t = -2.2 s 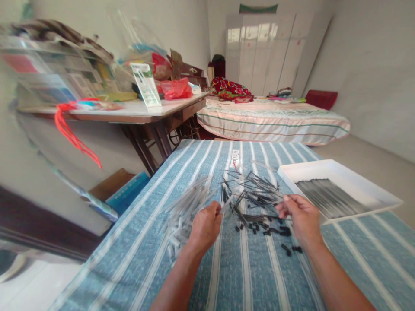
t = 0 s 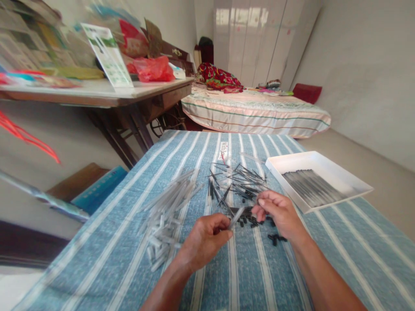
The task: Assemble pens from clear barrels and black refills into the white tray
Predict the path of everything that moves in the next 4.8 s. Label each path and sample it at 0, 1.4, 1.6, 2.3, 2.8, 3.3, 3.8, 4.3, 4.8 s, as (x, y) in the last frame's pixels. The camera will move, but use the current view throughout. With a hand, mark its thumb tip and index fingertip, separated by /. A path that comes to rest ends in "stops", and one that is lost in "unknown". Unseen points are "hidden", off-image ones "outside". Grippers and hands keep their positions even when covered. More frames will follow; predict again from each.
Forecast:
clear pen barrel: (236, 217) (244, 223) (242, 225) (242, 232) (241, 231) (241, 231) (243, 231) (242, 225) (243, 225)
left hand: (232, 233)/(231, 236) (239, 244)/(237, 245) (238, 245)/(234, 246) (235, 250)/(232, 249) (232, 249)/(232, 249) (231, 248)/(230, 249) (232, 249)/(231, 248) (228, 236)/(230, 238) (227, 230)/(232, 233)
right hand: (258, 201)/(257, 204) (251, 212)/(250, 212) (250, 215)/(250, 215) (248, 218)/(252, 227) (248, 213)/(256, 229) (246, 217)/(251, 226) (247, 213)/(255, 227) stops

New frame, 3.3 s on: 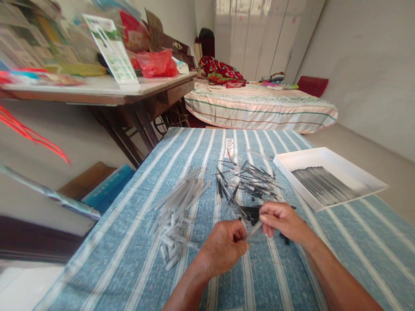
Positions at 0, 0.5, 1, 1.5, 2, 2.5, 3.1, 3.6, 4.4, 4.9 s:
clear pen barrel: (254, 230) (256, 230) (254, 224) (254, 223) (252, 218) (258, 205) (323, 184) (285, 198) (280, 209) (284, 205)
left hand: (245, 247)/(244, 247) (245, 247)/(244, 247) (240, 234)/(243, 237) (239, 228)/(244, 231) (245, 228)/(243, 231) (252, 220)/(244, 229) (209, 205)/(206, 210) (198, 206)/(200, 210) (217, 210)/(222, 209) (238, 204)/(240, 206)
right hand: (259, 215)/(264, 225) (259, 211)/(267, 225) (256, 210)/(268, 225) (256, 210)/(268, 225) (261, 205)/(262, 219) (257, 206)/(262, 214) (322, 182)/(321, 189) (285, 201)/(284, 198) (281, 209)/(279, 207) (283, 206)/(281, 205)

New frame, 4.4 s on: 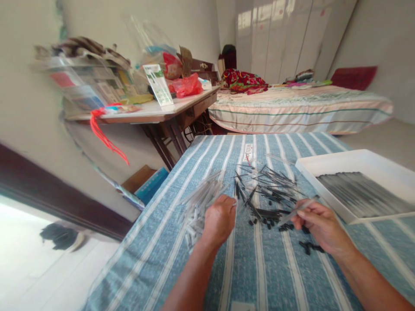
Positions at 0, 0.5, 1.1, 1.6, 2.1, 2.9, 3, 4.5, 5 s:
clear pen barrel: (297, 212) (301, 208) (307, 204) (303, 209) (298, 208) (292, 212) (292, 212) hidden hidden
left hand: (233, 207)/(238, 206) (254, 204)/(257, 206) (269, 202)/(264, 203) (262, 206)/(258, 205) (264, 207)/(260, 213) (268, 211)/(267, 224) (268, 210)/(267, 224) (221, 195)/(217, 204) (209, 199)/(208, 203)
right hand: (298, 212)/(297, 211) (300, 209)/(299, 208) (308, 206)/(307, 206) (303, 211)/(303, 207) (297, 210)/(298, 208) (290, 212)/(288, 210) (290, 212)/(288, 210) unknown

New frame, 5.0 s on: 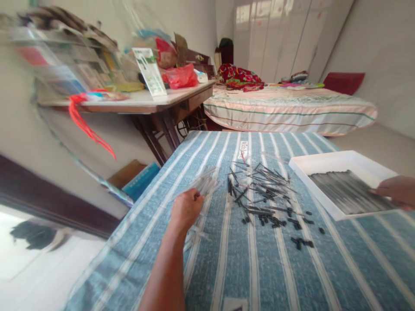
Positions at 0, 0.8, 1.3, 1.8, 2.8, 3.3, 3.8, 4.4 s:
clear pen barrel: hidden hidden hidden (241, 196) (258, 209) (248, 201) (249, 201) (260, 216)
black pen refill: hidden hidden hidden (270, 197) (274, 197) (246, 183) hidden hidden
left hand: (203, 197)/(202, 200) (217, 196)/(217, 193) (219, 196)/(218, 194) (239, 202)/(241, 203) (258, 218)/(257, 226) (254, 207)/(254, 207) (253, 209)/(254, 213) (259, 223)/(255, 236)

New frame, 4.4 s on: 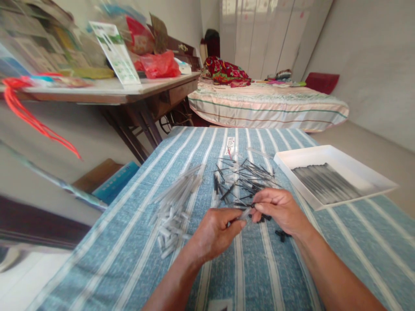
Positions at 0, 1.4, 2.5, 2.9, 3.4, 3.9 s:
left hand: (243, 222)/(239, 236) (240, 232)/(229, 240) (241, 233)/(233, 238) (241, 231)/(234, 235) (241, 229)/(235, 235) (241, 223)/(240, 226)
right hand: (256, 207)/(254, 203) (248, 213)/(252, 222) (246, 210)/(255, 221) (245, 211)/(253, 219) (244, 209)/(256, 221) (245, 202)/(256, 218)

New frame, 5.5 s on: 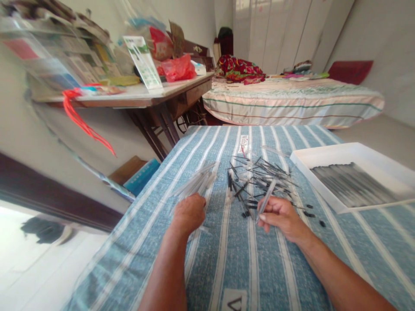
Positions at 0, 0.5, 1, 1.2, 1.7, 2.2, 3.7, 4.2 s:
clear pen barrel: (266, 200) (274, 202) (272, 205) (274, 202) (280, 203) (280, 204) (368, 152) hidden
left hand: (198, 209)/(205, 209) (235, 213)/(237, 214) (248, 218)/(252, 221) (251, 218)/(254, 220) (258, 216)/(259, 217) (259, 219)/(260, 224) (199, 195)/(198, 202) (214, 195)/(213, 200)
right hand: (259, 216)/(259, 213) (261, 211)/(261, 209) (255, 214)/(254, 211) (257, 214)/(254, 207) (267, 200)/(268, 207) (265, 203)/(269, 209) (358, 168)/(369, 173) unknown

